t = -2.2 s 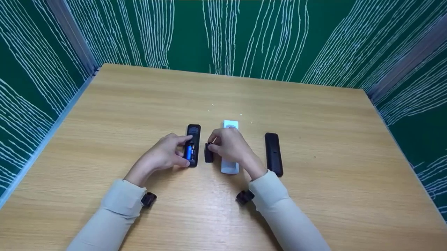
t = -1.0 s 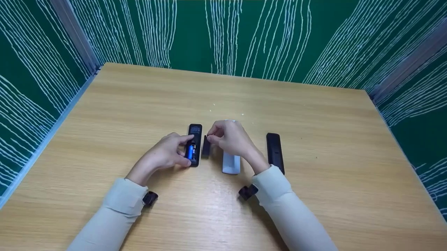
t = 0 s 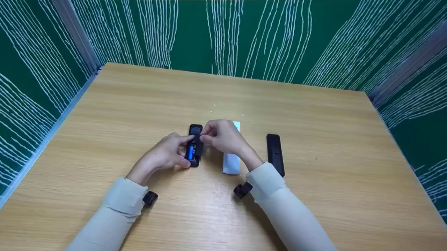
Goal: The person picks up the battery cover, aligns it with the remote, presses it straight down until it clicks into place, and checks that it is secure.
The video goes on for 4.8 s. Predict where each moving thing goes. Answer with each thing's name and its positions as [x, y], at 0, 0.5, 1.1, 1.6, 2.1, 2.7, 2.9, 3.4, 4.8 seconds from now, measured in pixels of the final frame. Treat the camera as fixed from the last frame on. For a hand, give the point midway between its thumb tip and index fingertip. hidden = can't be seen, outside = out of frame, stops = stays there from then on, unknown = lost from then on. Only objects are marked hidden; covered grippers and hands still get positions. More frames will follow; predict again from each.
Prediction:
right hand: [210, 137] [206, 137] [205, 140] [204, 141] [204, 142] [203, 143] [203, 143] [205, 142] [207, 141]

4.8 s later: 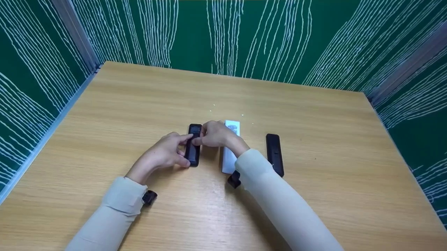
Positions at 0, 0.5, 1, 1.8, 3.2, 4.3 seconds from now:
right hand: [206, 140] [206, 140] [206, 140] [206, 141] [206, 147] [207, 150]

